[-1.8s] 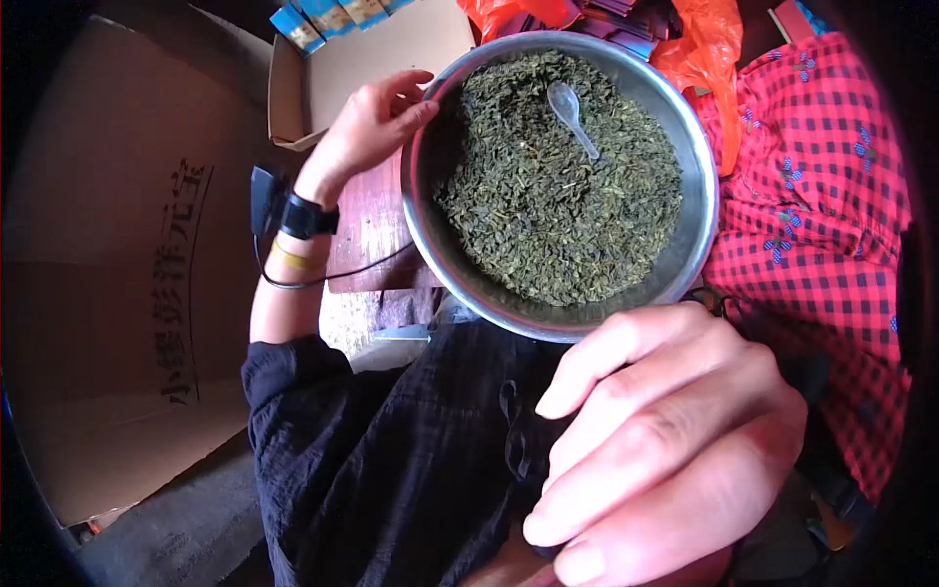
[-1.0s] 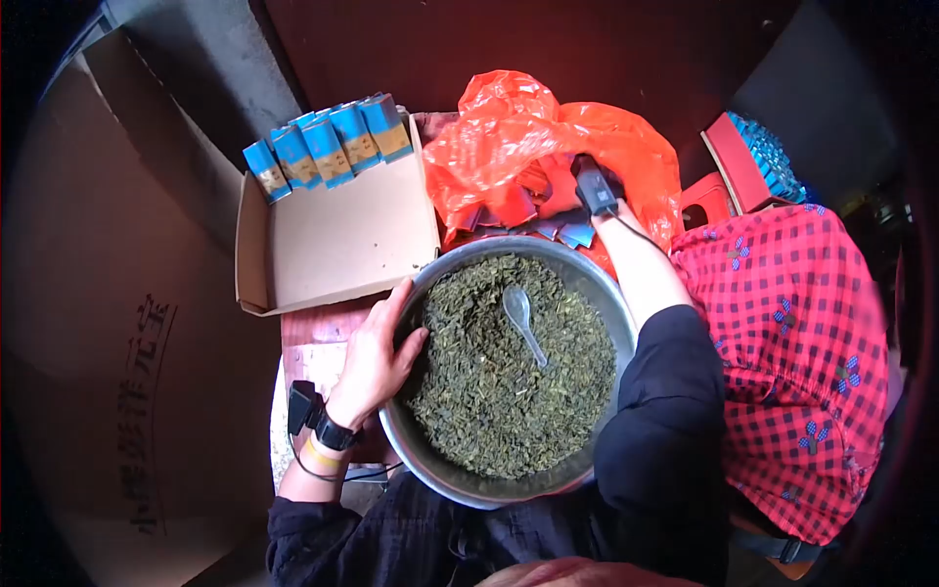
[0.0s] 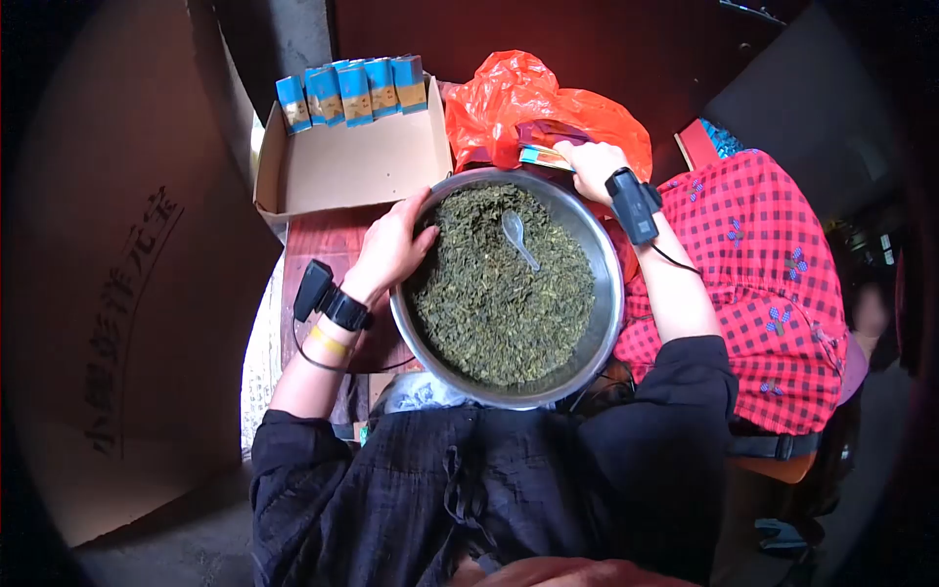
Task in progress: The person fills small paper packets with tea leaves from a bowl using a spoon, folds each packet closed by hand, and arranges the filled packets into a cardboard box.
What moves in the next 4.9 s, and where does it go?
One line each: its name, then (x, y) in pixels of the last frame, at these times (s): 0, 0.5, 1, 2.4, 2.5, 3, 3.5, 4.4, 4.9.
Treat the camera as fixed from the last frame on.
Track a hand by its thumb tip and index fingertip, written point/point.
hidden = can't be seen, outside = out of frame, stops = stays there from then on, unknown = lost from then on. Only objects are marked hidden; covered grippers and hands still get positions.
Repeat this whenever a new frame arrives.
stack of flat blue-and-gold packets: (546, 154) (572, 208) (469, 319) (474, 299) (478, 290) (478, 315) (467, 337) (480, 338) (503, 347)
blue-and-gold paper packet: hidden hidden (487, 281) (520, 236) stops
left hand: (432, 231)/(423, 187) (431, 227)/(422, 188) (433, 218)/(417, 191) (422, 227)/(409, 204) (422, 227)/(409, 205) (421, 224)/(407, 203) (420, 217)/(409, 196) (439, 225)/(443, 206) (495, 293)/(500, 280)
right hand: (579, 170)/(562, 149) (624, 219)/(602, 175) (521, 321)/(501, 285) (510, 303)/(505, 286) (514, 293)/(508, 276) (516, 343)/(506, 305) (487, 381)/(474, 307) (460, 316)/(459, 280) (529, 313)/(514, 273)

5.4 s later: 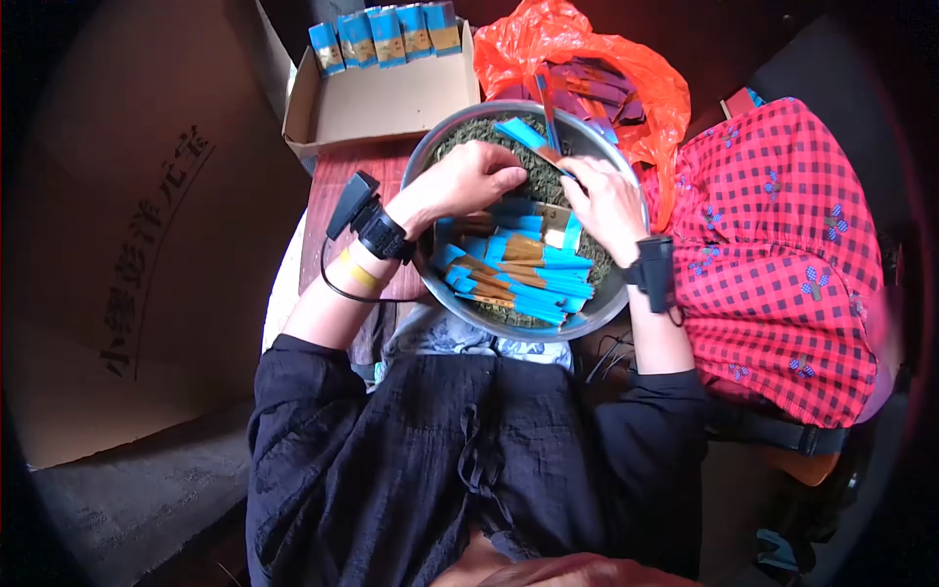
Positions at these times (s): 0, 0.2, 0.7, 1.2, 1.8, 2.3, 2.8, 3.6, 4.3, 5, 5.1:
blue-and-gold paper packet: (547, 109) (547, 109) (546, 112) (537, 119) (504, 122) (481, 101) (519, 140) (477, 138) (484, 147) stops
blue-and-gold paper packet: (534, 145) (505, 158) (487, 209) (492, 235) (483, 217) stops
left hand: (523, 176)/(513, 177) (509, 147)/(513, 161) (519, 223)/(520, 205) (516, 227)/(497, 223) (503, 130)/(520, 115) (482, 92)/(496, 81) (519, 183)/(510, 103) (493, 156)/(480, 121) (501, 174)/(480, 124) (502, 177)/(470, 113) (502, 177)/(469, 113)
right hand: (567, 181)/(567, 165) (537, 213)/(536, 195) (554, 135)/(557, 113) (544, 137)/(536, 141) (511, 188)/(502, 185) (497, 125)/(510, 80) (537, 122)/(521, 108) (503, 129)/(484, 126) (506, 134)/(483, 130) (500, 135)/(477, 128) (498, 136)/(477, 128)

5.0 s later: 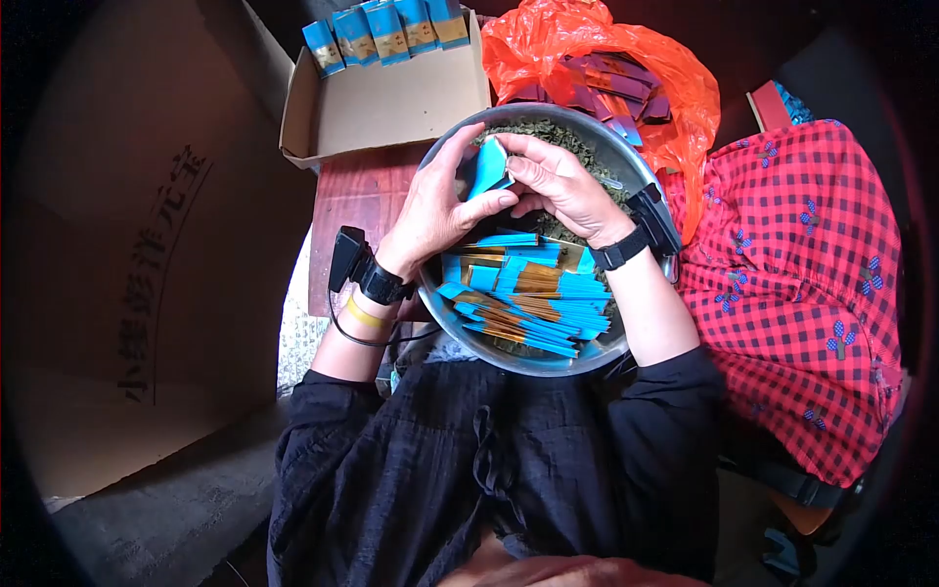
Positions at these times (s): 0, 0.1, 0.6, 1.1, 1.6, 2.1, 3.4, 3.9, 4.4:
clear plastic spoon: hidden hidden hidden (608, 184) (608, 184) hidden (537, 161) (598, 175) (589, 148)
blue-and-gold paper packet: (489, 170) (487, 170) (503, 187) (515, 206) (509, 203) (504, 187) (497, 181) stops
left hand: (516, 203)/(478, 125) (515, 204)/(477, 126) (520, 222)/(498, 144) (526, 234)/(516, 163) (516, 228)/(517, 166) (514, 209)/(513, 162) (516, 204)/(498, 149) stops
right hand: (512, 156)/(486, 143) (510, 157)/(486, 142) (523, 176)/(501, 165) (513, 199)/(511, 208) (516, 200)/(505, 204) (575, 150)/(580, 154) (553, 143)/(544, 146) (613, 133)/(620, 140) (608, 122)/(595, 131)

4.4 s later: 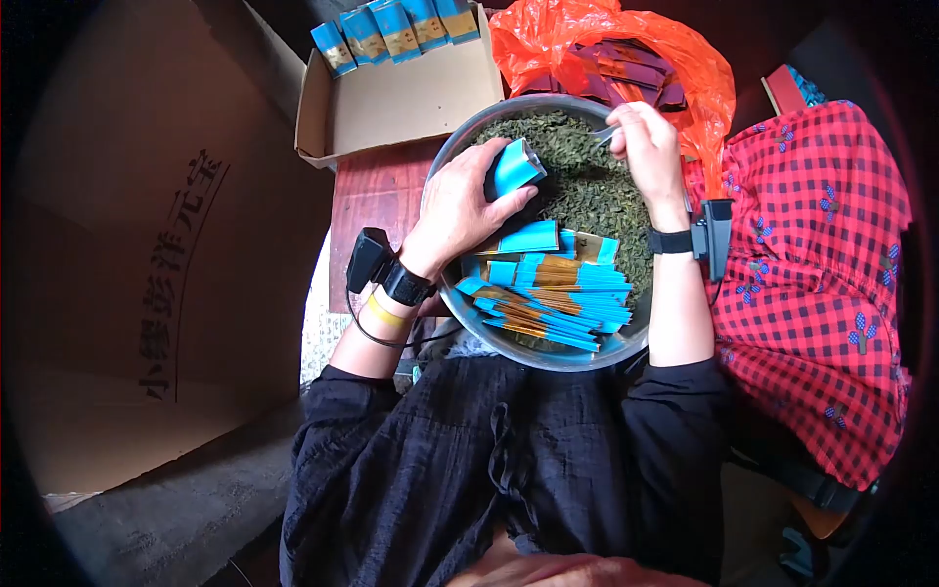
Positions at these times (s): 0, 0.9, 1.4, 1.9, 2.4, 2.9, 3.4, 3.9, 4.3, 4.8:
clear plastic spoon: (603, 136) (572, 129) (581, 142) (530, 152) (565, 154) (539, 151) (534, 152) (553, 148) (567, 146) (581, 143)
blue-and-gold paper packet: (512, 170) (505, 169) (506, 170) (503, 166) (501, 169) (499, 167) (496, 166) (485, 165) (509, 161) (517, 178)
right hand: (621, 109)/(609, 119) (607, 115)/(603, 113) (606, 109)/(595, 123) (548, 156)/(546, 149) (579, 128)/(580, 136) (564, 134)/(554, 137) (559, 145)/(558, 142) (540, 179)/(536, 152) (560, 176)/(553, 159) (531, 216)/(526, 194)

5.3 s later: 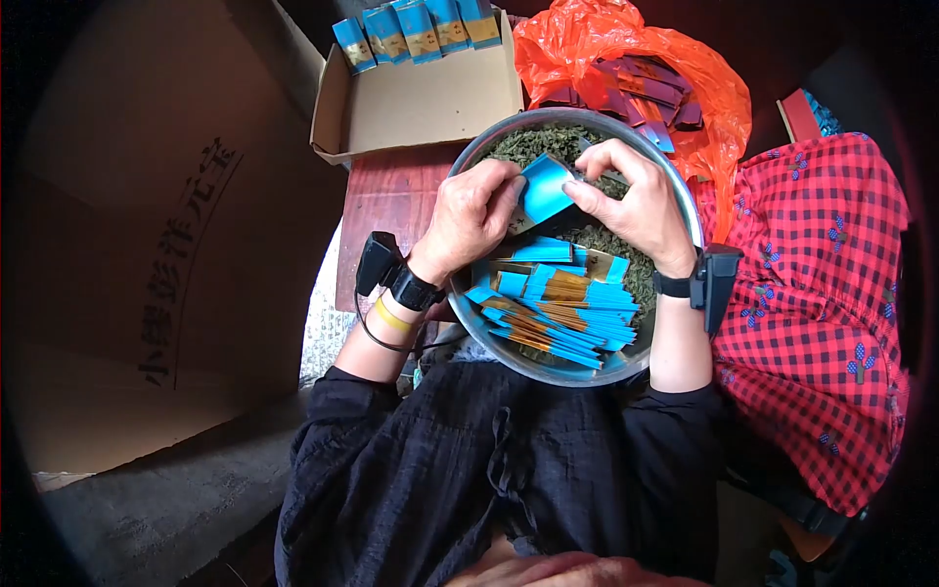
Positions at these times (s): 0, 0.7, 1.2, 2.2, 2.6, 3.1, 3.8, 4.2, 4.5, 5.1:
blue-and-gold paper packet: (538, 192) (471, 118) (382, 39) (403, 37) stops
blue-and-gold paper packet: (528, 251) (528, 251) (528, 251) (528, 251) (526, 226) (528, 190) (524, 186) (527, 188) (539, 206) (542, 198)
left hand: (519, 187)/(519, 180) (454, 98)/(457, 100) (368, 43)/(370, 44) (405, 104)/(407, 103) (521, 241)/(522, 215) (513, 197)/(525, 196) (507, 193)/(516, 189) (508, 193)/(519, 191) (520, 205)/(525, 196) (538, 231)/(534, 169)
right hand: (572, 189)/(593, 173) (566, 164)/(561, 151) (577, 167)/(569, 160) (559, 235)/(555, 223) (550, 217)/(550, 206) (580, 170)/(566, 154) (576, 174)/(561, 154) (574, 183)/(561, 168) (547, 225)/(550, 200) (548, 197)/(538, 191)

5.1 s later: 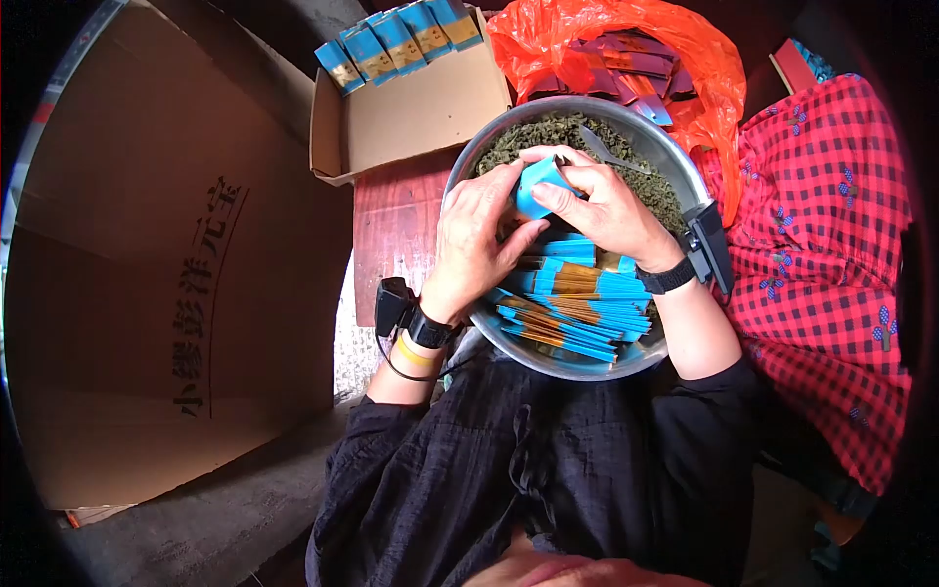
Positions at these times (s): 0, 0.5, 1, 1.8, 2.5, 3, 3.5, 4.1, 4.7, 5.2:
clear plastic spoon: (603, 150) (603, 150) (599, 146) (593, 141) (577, 160) (613, 137) (551, 152) (582, 169) (537, 157) (577, 165)
blue-and-gold paper packet: (537, 192) (533, 193) (530, 190) (526, 180) stops
left hand: (538, 227)/(522, 165) (533, 223)/(519, 168) (537, 223)/(514, 172) (533, 216)/(501, 166) stops
right hand: (539, 192)/(531, 187) (548, 201)/(552, 193) (569, 171)/(566, 172) (608, 149)/(611, 143) (585, 129)/(582, 138) (622, 106)/(604, 123) (570, 156)/(573, 147) (587, 139)/(589, 147) (555, 163)/(553, 158) (585, 143)/(590, 147)

